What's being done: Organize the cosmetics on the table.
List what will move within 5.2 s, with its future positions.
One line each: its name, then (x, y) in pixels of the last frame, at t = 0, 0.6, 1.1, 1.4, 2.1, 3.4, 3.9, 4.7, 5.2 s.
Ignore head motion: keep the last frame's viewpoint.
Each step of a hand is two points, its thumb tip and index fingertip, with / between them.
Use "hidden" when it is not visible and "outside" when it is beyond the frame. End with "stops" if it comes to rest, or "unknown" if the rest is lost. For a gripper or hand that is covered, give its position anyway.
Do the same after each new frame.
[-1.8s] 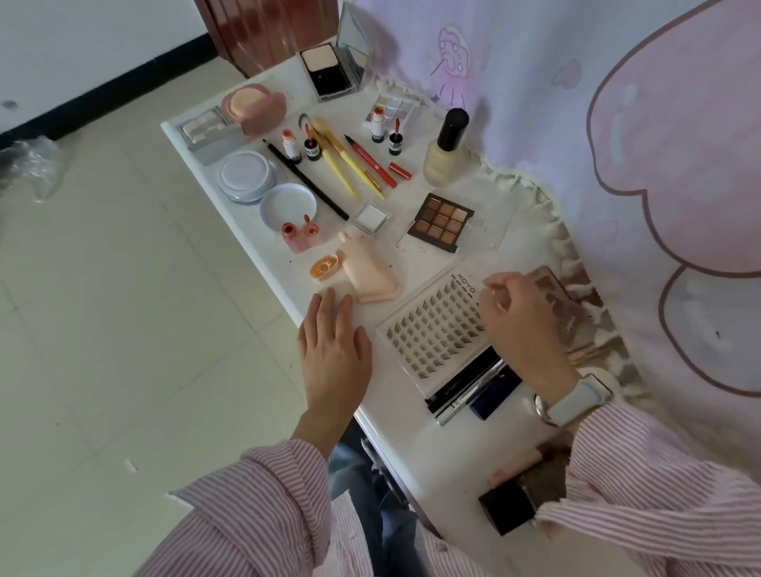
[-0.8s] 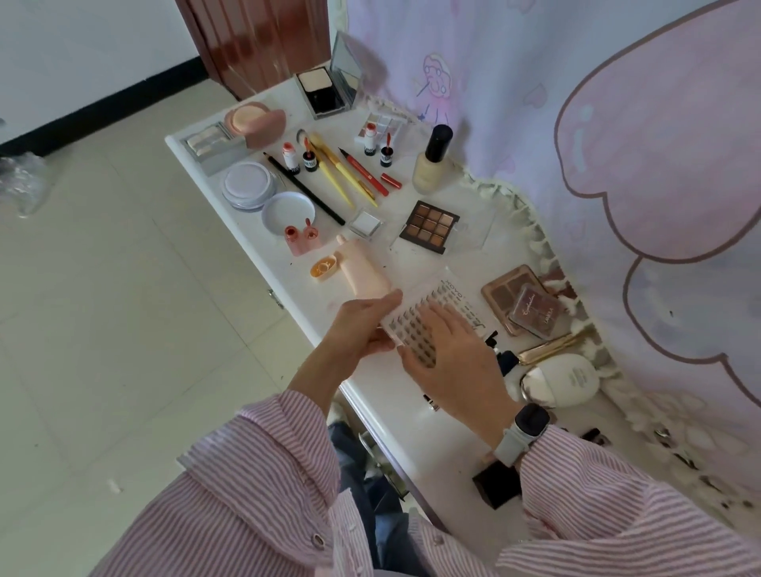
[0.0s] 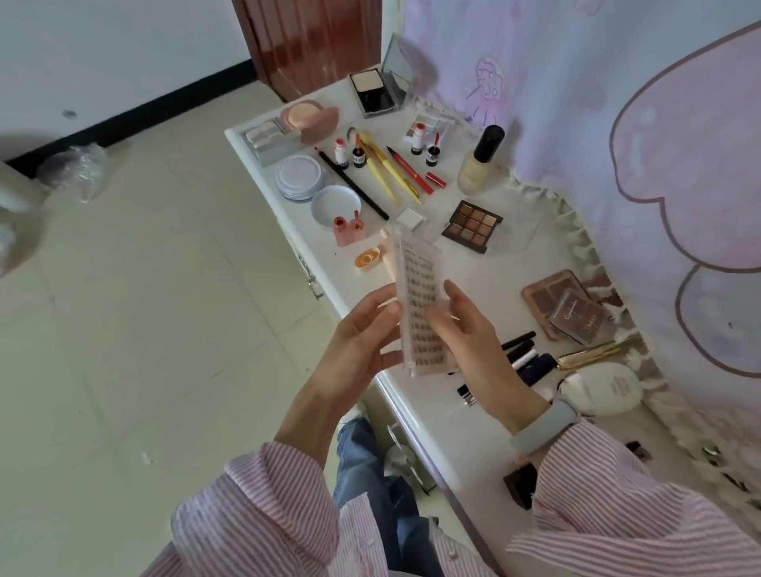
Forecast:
clear false eyelash case: (420, 303) (391, 311) (365, 326) (366, 291) (378, 315) (368, 348) (376, 361) (415, 356) (415, 346)
left hand: (403, 301)/(414, 288) (346, 300)/(369, 272) (297, 266)/(360, 264) (295, 263)/(352, 255) (333, 280)/(372, 283) (334, 315)/(364, 298) (315, 321)/(346, 324) (379, 321)/(376, 318) (383, 321)/(368, 313)
right hand: (424, 303)/(436, 270) (438, 310)/(438, 278) (425, 308)/(417, 298) (393, 308)/(400, 300) (404, 332)/(385, 315) (423, 286)/(417, 279) (473, 297)/(458, 301) (512, 312)/(503, 315) (490, 331)/(487, 336)

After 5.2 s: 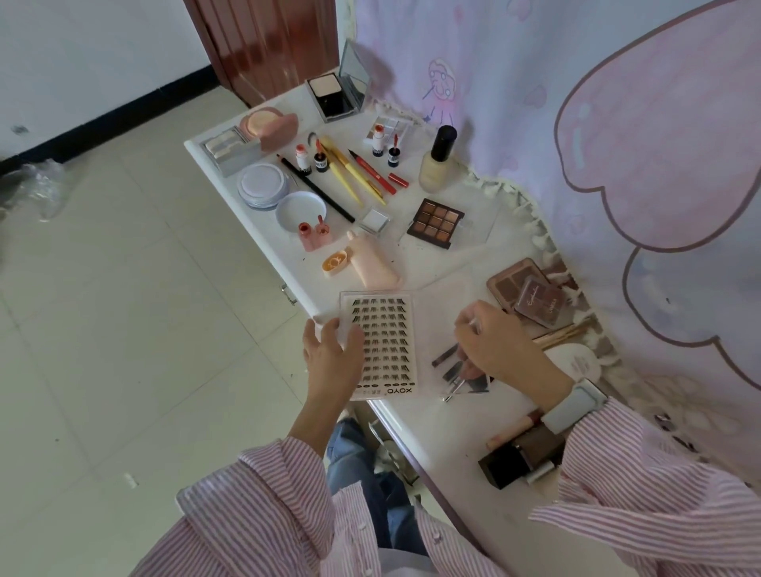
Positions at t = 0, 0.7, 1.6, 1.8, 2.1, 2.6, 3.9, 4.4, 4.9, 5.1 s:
clear false eyelash case: (383, 344) (378, 343) (381, 344) (382, 345) (397, 345) (400, 344) (410, 344) stops
black makeup pencil with pink band: (446, 356) (446, 356) (455, 343) (459, 324) (517, 282) (541, 313) (347, 481) outside (514, 541) (485, 474)
slim black eyeliner pencil: (454, 370) (454, 370) (456, 350) (456, 329) (519, 290) (505, 330) stops
left hand: (354, 322)/(340, 315) (340, 351)/(340, 324) (342, 360)/(326, 331) (345, 365)/(329, 331) (374, 344)/(342, 326) (378, 336)/(350, 336) (329, 473)/(330, 470) outside (528, 515)/(526, 493) (473, 474)/(482, 456)
right hand: (455, 323)/(453, 328) (496, 330)/(478, 315) (508, 347)/(490, 335) (521, 334)/(498, 324) (535, 298)/(530, 291) (546, 324)/(536, 330) (385, 442)/(385, 463) (465, 561)/outside (561, 478)/(558, 497) (577, 429)/(562, 434)

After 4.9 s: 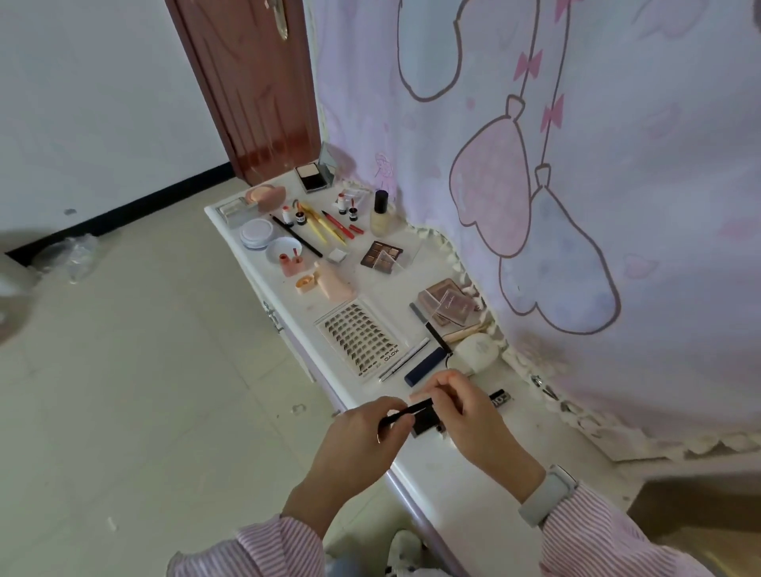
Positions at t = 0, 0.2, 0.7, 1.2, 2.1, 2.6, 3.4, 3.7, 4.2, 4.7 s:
clear false eyelash case: (359, 337) (359, 337) (359, 337) (359, 337) (352, 321) (364, 326) (366, 334) stops
black makeup pencil with pink band: (392, 419) (386, 395) (303, 320) (319, 304) (329, 304) stops
black pencil cap: hidden (432, 377) (376, 326) (326, 306) stops
slim silver mascara tube: (404, 360) (404, 360) (404, 360) (404, 360) (404, 360) (404, 360) (404, 360) (404, 360) (410, 357) (422, 384)
navy rectangular lipstick: (426, 366) (426, 366) (426, 366) (426, 366) (426, 366) (426, 366) (426, 366) (426, 366) (417, 383) (439, 409)
slim peach concealer tube: (430, 388) (430, 388) (430, 388) (430, 388) (430, 388) (430, 388) (430, 388) (430, 388) (430, 388) (446, 425)
brown foundation bottle with black cap: (428, 419) (428, 419) (428, 419) (428, 419) (428, 419) (428, 419) (428, 419) (428, 419) (428, 419) (458, 443)
brown lip gloss with silver cap: (456, 429) (456, 429) (456, 429) (456, 429) (456, 429) (456, 429) (456, 429) (456, 429) (456, 429) (478, 456)
small beige bottle with black cap: (466, 432) (466, 432) (466, 432) (466, 432) (466, 432) (466, 432) (466, 432) (466, 432) (466, 432) (500, 470)
left hand: (407, 410)/(412, 404) (380, 398)/(391, 391) (292, 324)/(296, 322) (313, 313)/(310, 303) (312, 319)/(311, 311) (321, 316)/(320, 309) (344, 357)/(338, 346) (366, 384)/(363, 373) (385, 393)/(390, 374) (401, 415)/(404, 400)
right hand: (429, 385)/(422, 391) (448, 363)/(437, 365) (386, 333)/(381, 324) (339, 302)/(337, 306) (332, 350)/(333, 339) (342, 347)/(350, 354) (434, 334)/(449, 339) (440, 341)/(450, 343) (439, 385)/(427, 376) (456, 395)/(447, 388)

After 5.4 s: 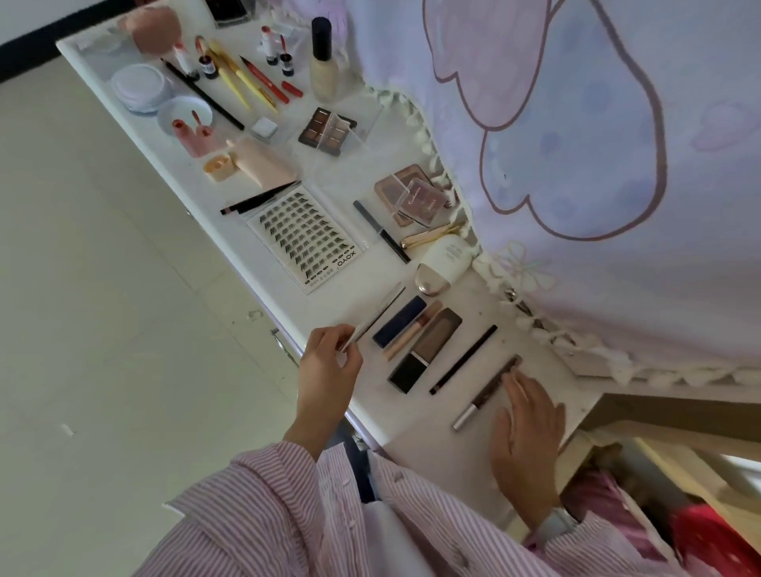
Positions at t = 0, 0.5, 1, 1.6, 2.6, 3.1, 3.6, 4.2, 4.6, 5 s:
slim silver mascara tube: (371, 319) (375, 329) (374, 340) (368, 329) (320, 323) (326, 315) (316, 306) (285, 301) (305, 298) (307, 296)
mascara wand with silver handle: hidden hidden hidden hidden hidden hidden (351, 278) (352, 265) (332, 287) (332, 285)
long black makeup pen: (464, 359) (464, 359) (446, 344) stops
brown lip gloss with silver cap: (485, 394) (466, 378) (443, 362) (437, 368) stops
left hand: (351, 343)/(352, 328) (355, 348)/(356, 333) (351, 360)/(353, 346) (349, 361)/(351, 348) (302, 331)/(305, 351) (332, 331)/(328, 315) (312, 319)/(313, 313) (304, 303)/(304, 304) (317, 304)/(309, 293) (317, 311)/(304, 290)
right hand: (506, 406)/(503, 376) (512, 411)/(502, 382) (467, 371)/(469, 350) (468, 378)/(477, 343) (342, 266)/(335, 286) (338, 267)/(330, 271) (358, 247)/(357, 262) (356, 282)/(354, 277) (332, 296)/(330, 281) (357, 300)/(352, 281)

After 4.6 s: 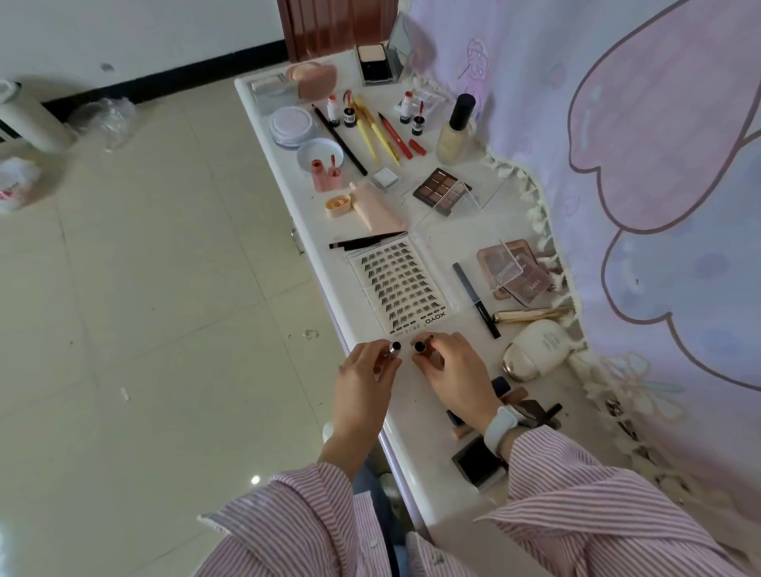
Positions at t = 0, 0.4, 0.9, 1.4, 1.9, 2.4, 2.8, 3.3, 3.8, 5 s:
slim black eyeliner pencil: (477, 300) (477, 300) (475, 297) (520, 323) (469, 418) (441, 427) (420, 399) (437, 390) (437, 381) hidden
black pencil cap: hidden hidden hidden hidden hidden hidden (493, 377) (448, 365) stops
small clear blush compact: (523, 278) (523, 278) (523, 278) (523, 278) (523, 278) (523, 278) (523, 278) (523, 278) (521, 278) (468, 386)
left hand: (398, 358)/(393, 345) (395, 365)/(388, 340) (398, 372)/(361, 334) (395, 377)/(362, 335) (468, 425)/(455, 407) (456, 411)/(423, 435) (414, 407)/(416, 402) (418, 408)/(421, 388) (425, 391)/(420, 380) (481, 416)/(450, 338)
right hand: (414, 353)/(414, 337) (437, 363)/(437, 343) (485, 320)/(497, 317) (529, 327)/(534, 323) (486, 397)/(482, 414) (474, 392)/(459, 401) (506, 371)/(497, 367) (471, 355)/(456, 343) (518, 302)/(531, 279) (467, 425)/(472, 387)

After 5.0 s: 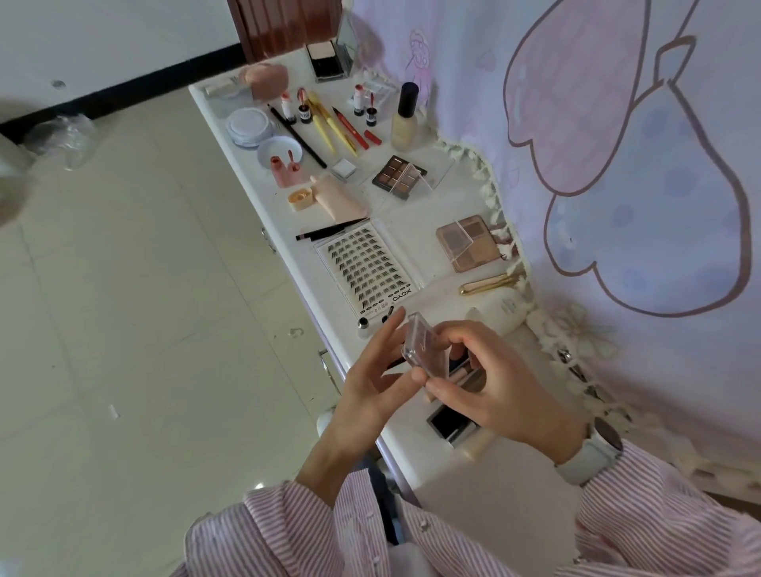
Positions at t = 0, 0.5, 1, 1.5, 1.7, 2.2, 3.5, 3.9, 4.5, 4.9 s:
small clear blush compact: (424, 345) (404, 350) (418, 331) (432, 254) (429, 209) (487, 136) (456, 187) (458, 191) (464, 173) (434, 112)
left hand: (431, 364)/(406, 304) (400, 339)/(414, 327) (420, 314)/(433, 309) (430, 235)/(452, 253) (430, 187)/(450, 212) (413, 138)/(422, 145) (406, 190)/(409, 175) (400, 206)/(397, 193) (396, 164)/(397, 153) (416, 105)/(437, 118)
right hand: (424, 377)/(429, 346) (422, 375)/(416, 350) (440, 355)/(429, 330) (439, 270)/(428, 225) (455, 196)/(438, 177) (536, 123)/(530, 131) (492, 206)/(490, 195) (472, 210)/(471, 208) (455, 189)/(476, 176) (424, 139)/(434, 113)

